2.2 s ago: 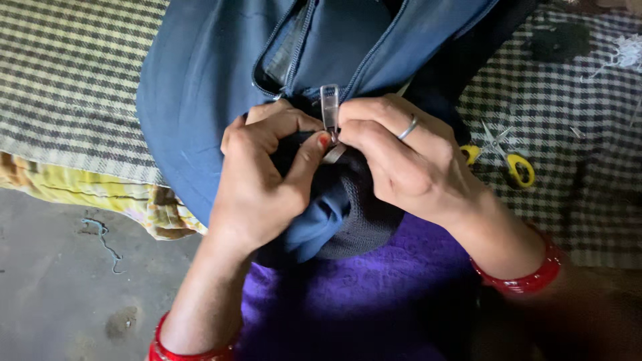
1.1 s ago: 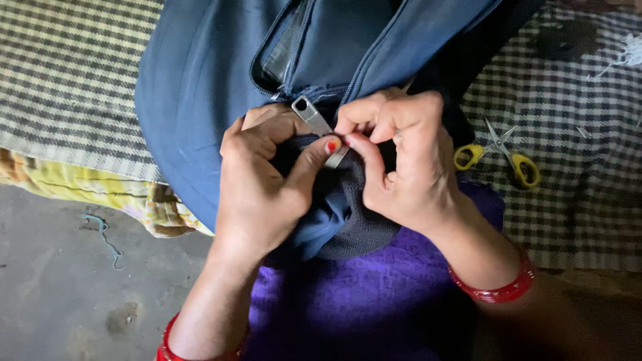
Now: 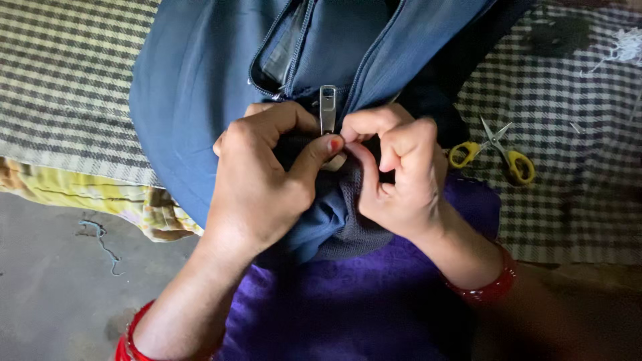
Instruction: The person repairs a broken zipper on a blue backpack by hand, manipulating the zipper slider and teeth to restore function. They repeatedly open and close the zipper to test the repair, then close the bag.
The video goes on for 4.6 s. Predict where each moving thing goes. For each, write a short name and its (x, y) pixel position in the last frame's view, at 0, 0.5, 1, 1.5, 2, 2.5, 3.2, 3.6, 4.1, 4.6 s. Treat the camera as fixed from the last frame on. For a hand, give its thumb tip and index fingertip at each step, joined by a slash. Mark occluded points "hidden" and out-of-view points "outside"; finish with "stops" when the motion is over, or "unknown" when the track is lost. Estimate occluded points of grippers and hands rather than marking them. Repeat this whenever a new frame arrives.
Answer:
metal zipper slider with pull tab: (328, 113) (334, 120) (339, 129) (346, 130) (336, 145) (327, 143) (324, 143) (324, 142) (334, 144) (331, 154)
left hand: (336, 140)/(323, 142) (332, 146)/(329, 138) (314, 139)/(331, 127) (344, 111)/(331, 112) (337, 137)/(321, 125) (329, 139)/(315, 138) (326, 145)/(310, 151) (324, 143)/(306, 149) (331, 142)/(320, 141) (326, 152)/(310, 159)
right hand: (353, 131)/(386, 151) (355, 140)/(388, 144) (354, 148)/(373, 124) (362, 144)/(389, 153) (358, 146)/(387, 152) (359, 150)/(386, 161) (338, 172)/(353, 145) (334, 163)/(349, 152) (339, 160)/(361, 172) (338, 170)/(353, 150)

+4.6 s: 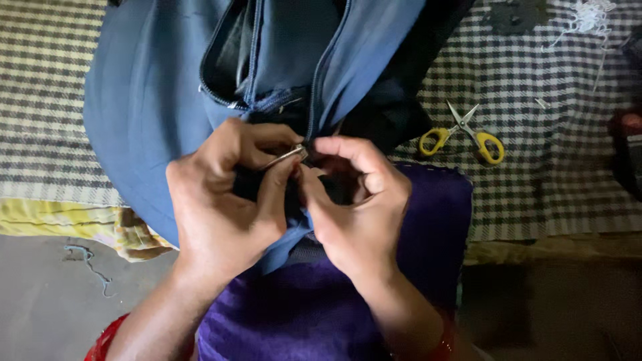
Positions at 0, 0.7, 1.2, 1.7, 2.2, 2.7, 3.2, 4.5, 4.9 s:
left hand: (283, 155)/(265, 164) (285, 153)/(280, 143) (275, 151)/(263, 151) (274, 155)/(268, 153) (289, 155)/(288, 147) (280, 158)/(266, 163) (288, 163)/(272, 169) (290, 166)/(279, 169) (294, 164)/(279, 169)
right hand: (302, 172)/(315, 150) (299, 169)/(319, 178) (292, 168)/(305, 151) (295, 166)/(310, 169) (301, 168)/(311, 177) (308, 171)/(306, 164) (306, 171)/(320, 177) (303, 174)/(318, 183) (311, 173)/(326, 189)

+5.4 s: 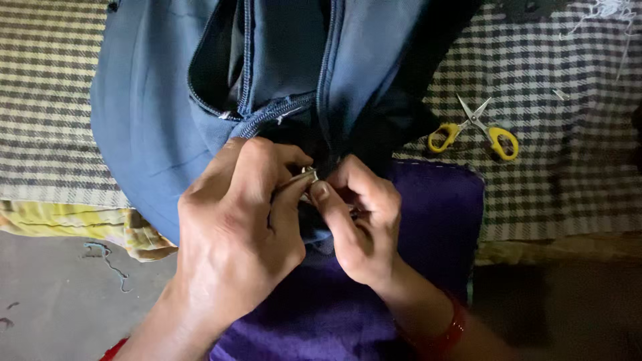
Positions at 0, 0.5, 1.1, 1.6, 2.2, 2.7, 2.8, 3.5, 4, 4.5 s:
blue backpack: (257, 101) (266, 101) (259, 97) (262, 96) (262, 99) (257, 99) (256, 100) (257, 98) (261, 96) (272, 86)
metal zipper slider with pull tab: (300, 178) (300, 168) (287, 174) (299, 173) (300, 170) (294, 169) (292, 170) (301, 175) (308, 165) (340, 127)
left hand: (293, 177)/(292, 160) (295, 174)/(283, 174) (287, 175)/(265, 192) (300, 172)/(277, 186) (298, 172)/(283, 179) (297, 170)/(279, 182) (295, 168)/(275, 180) (304, 177)/(295, 160) (306, 161)/(292, 150) (354, 158)/(318, 164)
right hand: (321, 183)/(329, 203) (329, 175)/(332, 190) (314, 166)/(305, 177) (325, 169)/(311, 183) (328, 177)/(315, 181) (312, 182)/(325, 192) (312, 177)/(324, 187) (322, 178)/(323, 185) (323, 173)/(329, 188) (355, 149)/(349, 124)

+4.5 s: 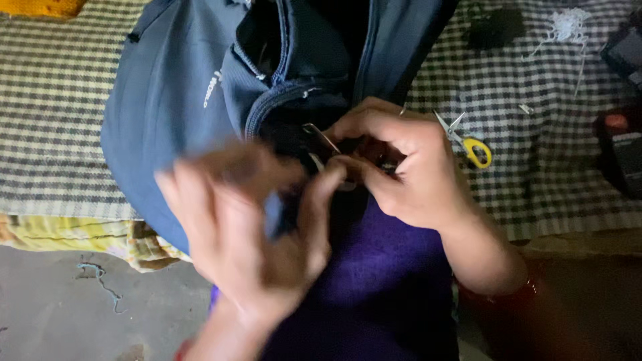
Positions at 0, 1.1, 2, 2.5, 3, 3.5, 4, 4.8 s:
blue backpack: (261, 105) (249, 117) stops
metal zipper slider with pull tab: (324, 141) (333, 171) (344, 172) (345, 174) (364, 153) (359, 130) (358, 132) (363, 130)
left hand: (335, 168)/(301, 172) (323, 167)/(322, 163) (326, 164)/(312, 120) (327, 160)/(323, 129) (336, 158)/(330, 150) (340, 167)/(328, 143) (348, 168)/(330, 145) (338, 181)/(337, 149)
right hand: (338, 161)/(331, 139) (340, 159)/(344, 155) (354, 157)/(347, 153) (353, 158)/(345, 151) (363, 148)/(374, 143) (356, 133)/(373, 131) (360, 125)/(372, 133) (346, 138)/(366, 138)

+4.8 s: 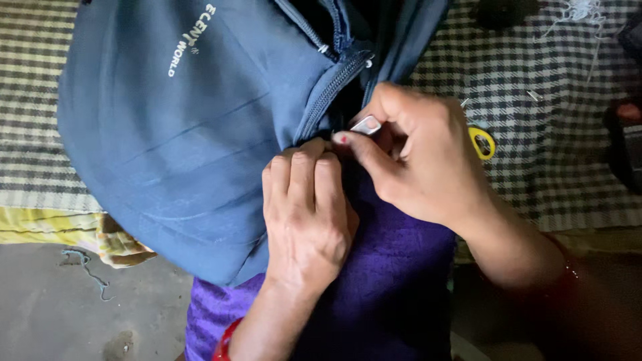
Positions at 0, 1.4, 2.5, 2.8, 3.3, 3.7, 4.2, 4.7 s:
metal zipper slider with pull tab: (361, 128) (371, 127) (377, 140) (381, 133) (384, 142) (372, 154) (372, 149) (378, 134)
left hand: (332, 185)/(331, 151) (328, 187)/(325, 187) (344, 170)/(352, 167) (353, 170)/(361, 155) (347, 170)/(336, 155) (349, 171)/(335, 158) (350, 167)/(340, 157) (346, 170)/(329, 157)
right hand: (342, 138)/(364, 138) (366, 124)/(373, 134) (370, 139)/(394, 155) (369, 135)/(399, 151) (368, 146)/(386, 151) (359, 144)/(383, 156) (360, 135)/(377, 148) (358, 138)/(374, 144)

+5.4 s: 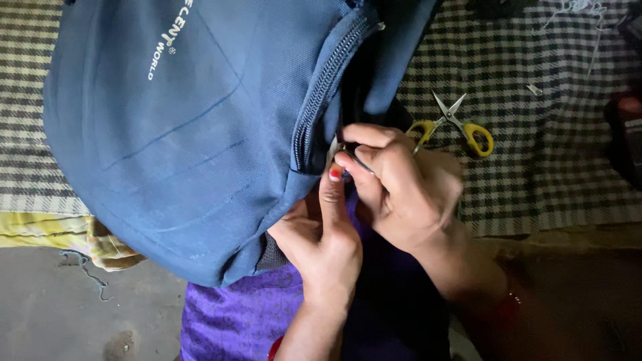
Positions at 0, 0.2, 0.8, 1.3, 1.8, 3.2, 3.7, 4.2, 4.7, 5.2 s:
blue backpack: (218, 113) (218, 112) (218, 113) (219, 111) (223, 111) (224, 115) (222, 119) (223, 123) (230, 129) (228, 112)
metal zipper slider with pull tab: (359, 160) (362, 151) (369, 141) (378, 136) (372, 137) (363, 156) (370, 167) (368, 192) (368, 233) (347, 206)
left hand: (336, 171)/(326, 155) (334, 171)/(319, 157) (316, 161)/(322, 155) (339, 167)/(345, 159) (333, 170)/(344, 179) (339, 174)/(325, 162) (333, 176)/(325, 164) (339, 199)/(332, 193) (323, 238)/(319, 231) (309, 202)/(316, 208)
right hand: (346, 144)/(371, 157) (350, 141)/(368, 149) (355, 137)/(382, 148) (363, 136)/(388, 146) (361, 142)/(382, 147) (346, 138)/(362, 143) (354, 165)/(372, 168) (374, 110)/(391, 103) unknown

